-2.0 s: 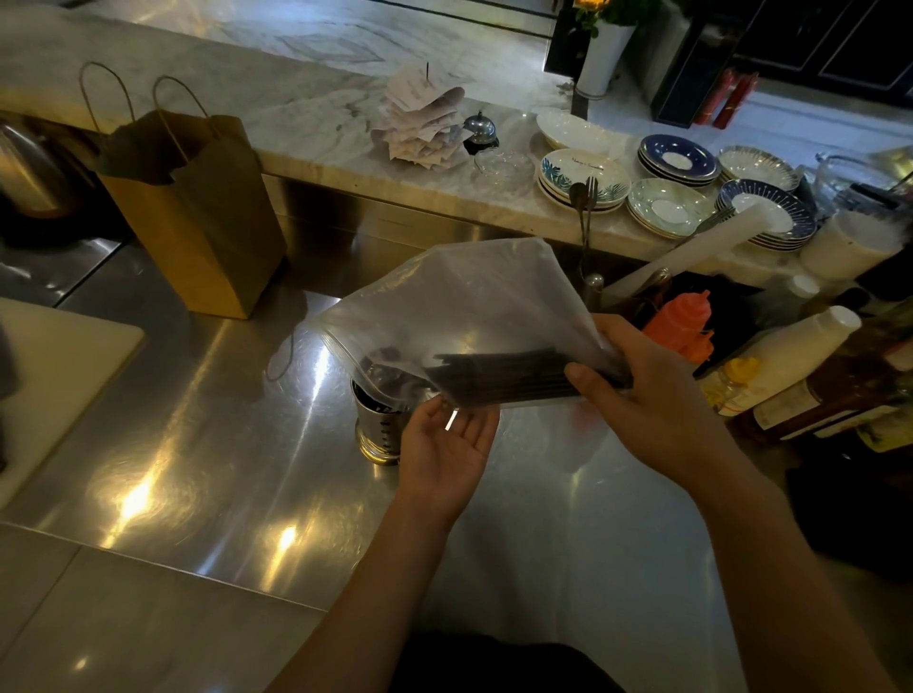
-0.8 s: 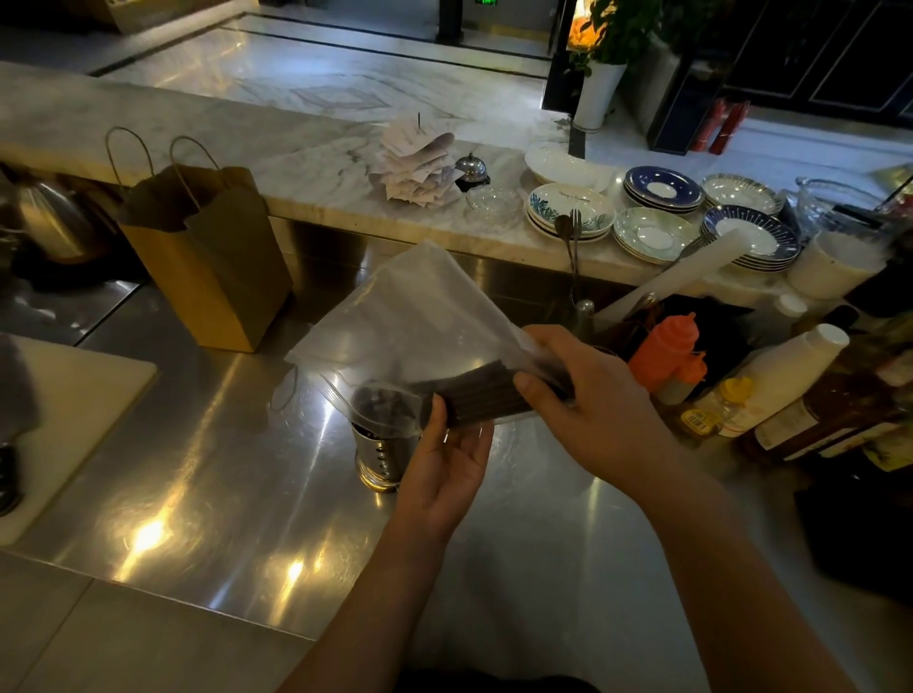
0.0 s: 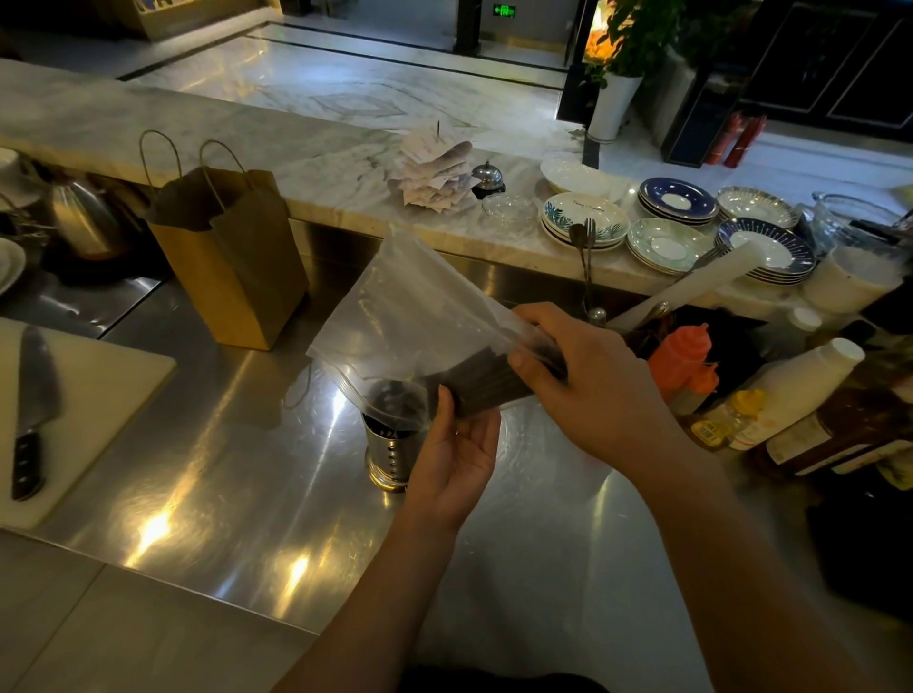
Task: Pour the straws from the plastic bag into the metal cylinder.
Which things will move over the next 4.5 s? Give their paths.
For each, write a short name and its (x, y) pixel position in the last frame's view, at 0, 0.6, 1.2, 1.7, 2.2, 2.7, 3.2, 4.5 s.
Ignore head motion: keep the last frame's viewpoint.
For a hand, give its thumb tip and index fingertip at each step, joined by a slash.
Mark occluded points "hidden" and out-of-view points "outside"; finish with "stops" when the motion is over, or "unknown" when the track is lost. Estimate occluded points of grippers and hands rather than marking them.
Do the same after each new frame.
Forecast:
clear plastic bag: (424, 336) (421, 331) (419, 329) (419, 332) (415, 328) (412, 331) (405, 321) (386, 318)
bunch of black straws: (479, 383) (479, 376) (475, 377) (473, 385) (468, 382) (461, 387) (454, 384) (419, 395)
right hand: (512, 353)/(509, 308) (510, 346)/(507, 302) (508, 344)/(504, 302) (495, 346)/(493, 304) (495, 340)/(491, 297) (491, 341)/(485, 295) (484, 332)/(482, 290) (458, 314)/(454, 266)

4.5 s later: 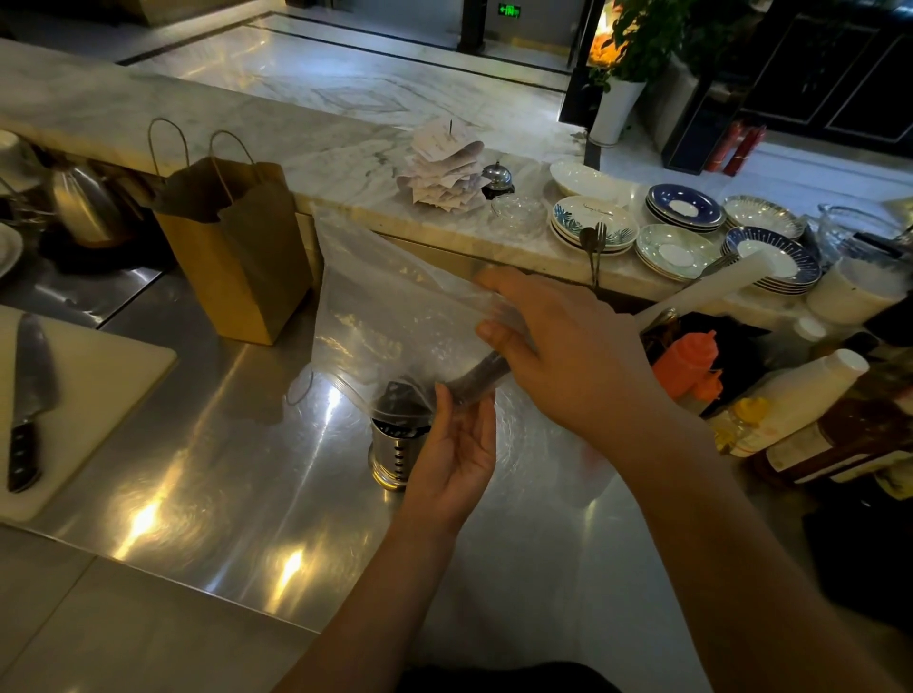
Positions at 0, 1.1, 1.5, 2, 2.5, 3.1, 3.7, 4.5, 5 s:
clear plastic bag: (404, 317) (393, 313) (396, 309) (376, 302) (368, 308) (367, 293) (351, 273) (348, 293) (335, 283)
bunch of black straws: (435, 396) (413, 397) (405, 398) (402, 399) (405, 398) (406, 397) (405, 396) stops
left hand: (453, 386)/(478, 374) (441, 388)/(476, 378) (407, 422)/(441, 428) (360, 375)/(308, 328) (307, 354)/(315, 354) (300, 342)/(310, 345) (288, 321)/(298, 325) (277, 345)/(286, 347) (270, 342)/(283, 345)
right hand: (483, 316)/(478, 268) (471, 299)/(463, 256) (471, 283)/(466, 243) (440, 273)/(428, 240) (423, 271)/(419, 233) (426, 375)/(433, 350) (433, 338)/(432, 335) (414, 351)/(416, 345) (416, 330)/(411, 340)

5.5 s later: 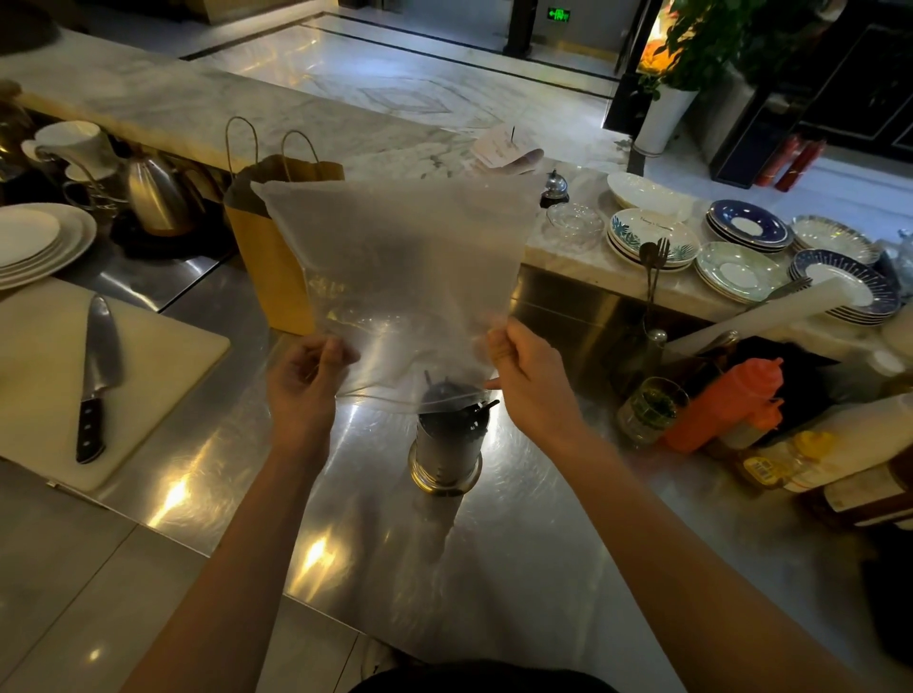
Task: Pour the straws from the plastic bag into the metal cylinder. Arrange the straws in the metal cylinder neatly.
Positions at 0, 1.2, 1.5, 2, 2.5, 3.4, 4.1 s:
clear plastic bag: (407, 283) (575, 321) (606, 373) (611, 472) (576, 520) (563, 510) (563, 510)
left hand: (340, 343)/(352, 345) (466, 343)/(470, 355) (513, 386)/(521, 399) (539, 476)/(537, 482) (510, 535)/(511, 518) (464, 496)/(433, 467) (455, 440)/(437, 372)
right hand: (490, 330)/(474, 335) (659, 356)/(645, 369) (698, 399)/(681, 408) (692, 501)/(685, 500) (647, 534)/(644, 534) (559, 488)/(573, 461) (451, 436)/(496, 386)

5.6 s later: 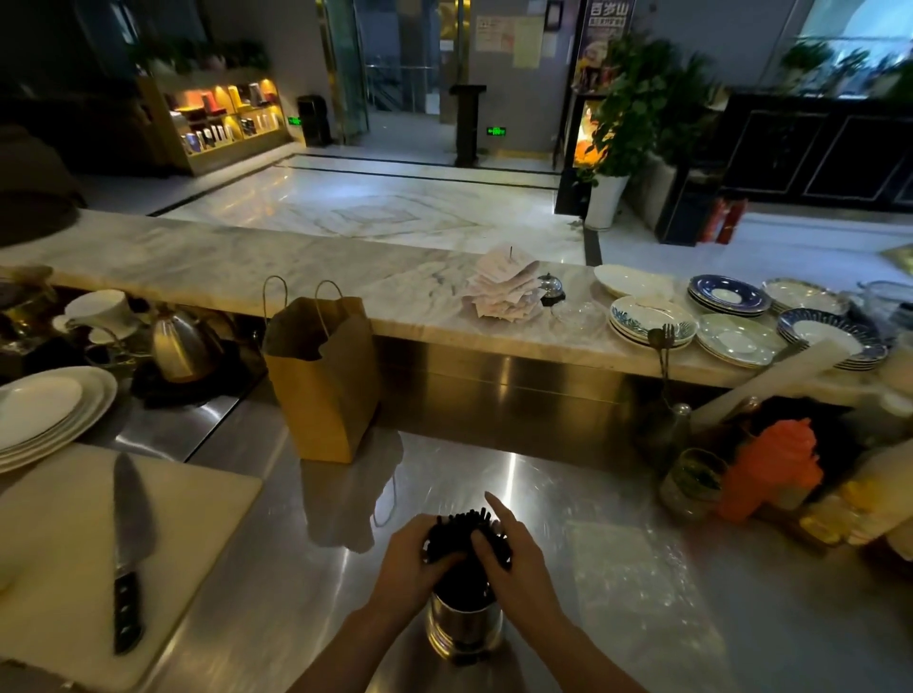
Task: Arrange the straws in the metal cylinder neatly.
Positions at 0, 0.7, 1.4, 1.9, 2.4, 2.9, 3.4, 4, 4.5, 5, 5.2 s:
bunch of black straws: (465, 546) (456, 537) (454, 528) (445, 529) (462, 518) stops
handful of black straws: hidden hidden (510, 526) (509, 526) (500, 467) (494, 383) (468, 369) (473, 367) (474, 366) (483, 371) (484, 377)
left hand: (465, 546)/(458, 531) (468, 524)/(475, 513) (472, 534)/(463, 487) (483, 519)/(470, 467) (509, 479)/(513, 459) (499, 399)/(508, 412) (484, 356)/(494, 387) (488, 357)/(501, 386) (485, 358)/(504, 379) (495, 363)/(517, 383) (496, 367)/(518, 376)
right hand: (472, 533)/(480, 497) (477, 510)/(478, 510) (488, 511)/(491, 511) (501, 484)/(502, 495) (497, 412)/(501, 420) (485, 316)/(494, 326) (471, 280)/(478, 300) (491, 268)/(507, 277) (505, 279)/(519, 278) (484, 283)/(480, 314) (487, 291)/(481, 319)

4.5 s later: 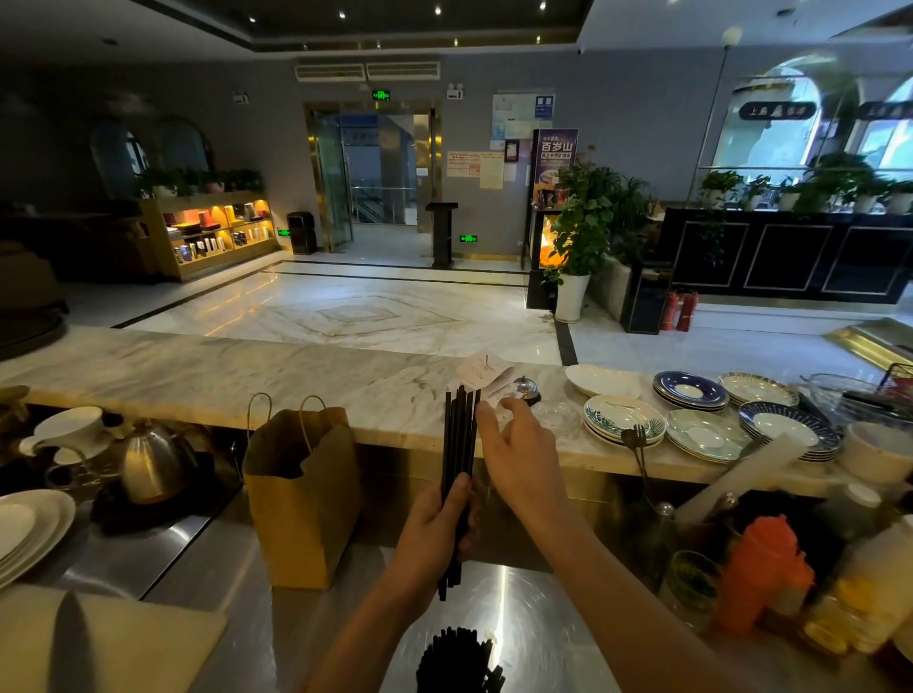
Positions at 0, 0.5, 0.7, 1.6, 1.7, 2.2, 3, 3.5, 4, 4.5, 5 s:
handful of black straws: (456, 486) (465, 491) (467, 497) (473, 504) (472, 507) (474, 512) (474, 521) (486, 525) (487, 528) stops
left hand: (467, 478)/(486, 497) (476, 484)/(499, 501) (477, 487)/(499, 493) (481, 497)/(510, 507) (484, 504)/(512, 508) (488, 518)/(509, 519) (490, 525)/(513, 527) (500, 531)/(525, 532) (500, 536)/(526, 537) (497, 539)/(526, 542) (497, 546)/(525, 549)
right hand: (481, 400)/(495, 395) (462, 404)/(460, 433) (465, 412)/(461, 439) (480, 430)/(468, 435) (481, 433)/(469, 435) (486, 435)/(472, 426) (494, 424)/(490, 403) (496, 428)/(490, 410) (494, 427)/(488, 417) (485, 436)/(479, 412) (491, 416)/(490, 401)

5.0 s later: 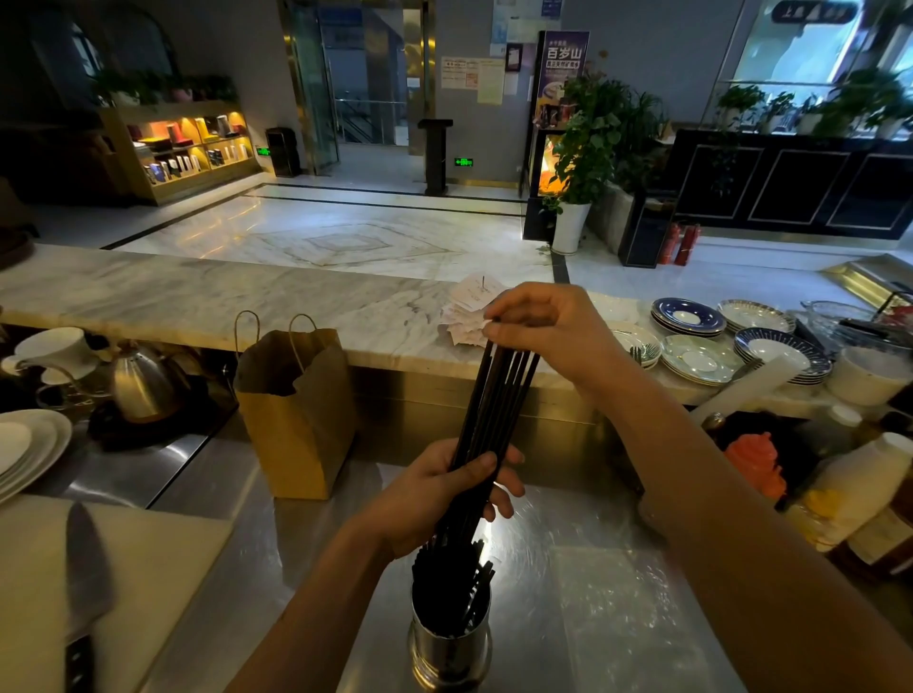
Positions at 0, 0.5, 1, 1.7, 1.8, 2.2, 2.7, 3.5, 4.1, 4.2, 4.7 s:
handful of black straws: (482, 440) (443, 418) (435, 407) (477, 460) (476, 471) (469, 509) (478, 541) hidden hidden hidden hidden
single black straw: (516, 407) (468, 345) (459, 396) hidden hidden hidden hidden hidden hidden hidden hidden
left hand: (493, 452)/(520, 456) (453, 419)/(473, 412) (446, 398)/(468, 391) (475, 478)/(488, 487) (477, 492)/(493, 496) (473, 534)/(488, 542) (459, 571)/(452, 532) (428, 552)/(422, 523) (432, 535)/(434, 529) (433, 536)/(435, 529) (434, 514)/(436, 499)
right hand: (489, 326)/(489, 310) (537, 385)/(550, 375) (515, 435)/(520, 448) (482, 436)/(478, 421) (479, 443)/(472, 432) (455, 483)/(446, 480) (464, 525)/(454, 520) (466, 515)/(464, 496) (461, 520)/(454, 516) (461, 517)/(455, 514) (481, 470)/(477, 470)

